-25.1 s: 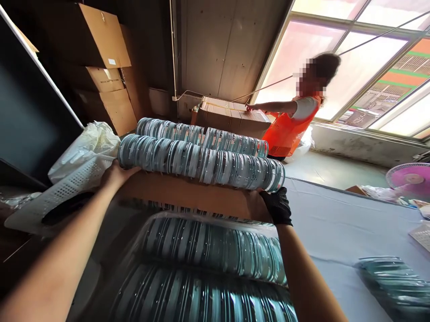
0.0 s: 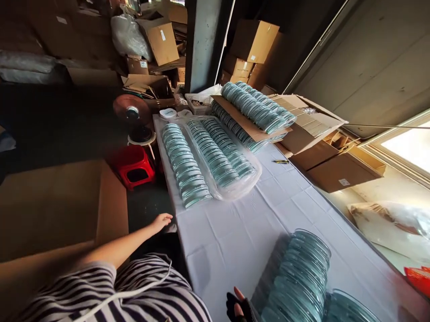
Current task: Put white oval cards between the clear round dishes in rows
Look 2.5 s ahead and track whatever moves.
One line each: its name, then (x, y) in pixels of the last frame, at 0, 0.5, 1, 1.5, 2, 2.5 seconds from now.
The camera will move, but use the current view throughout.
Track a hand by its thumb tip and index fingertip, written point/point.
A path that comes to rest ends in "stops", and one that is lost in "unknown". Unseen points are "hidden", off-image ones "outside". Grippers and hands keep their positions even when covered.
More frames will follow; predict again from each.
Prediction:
row of clear glass dishes with white cards: (184, 165) (185, 178) (186, 176) (194, 170) (192, 162) (190, 160)
left hand: (175, 216)/(173, 217) (169, 128)/(169, 127) (171, 133)/(169, 136) (179, 135)/(181, 139) (180, 139)/(182, 142) (181, 137)/(184, 141)

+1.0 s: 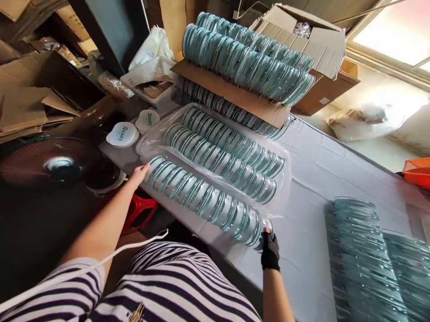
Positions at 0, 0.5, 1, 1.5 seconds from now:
row of clear glass dishes with white cards: (204, 201) (215, 201) (211, 198) (208, 199)
left hand: (149, 165)/(149, 170) (162, 162)/(167, 163) (166, 165)/(170, 164) (167, 162)/(172, 161)

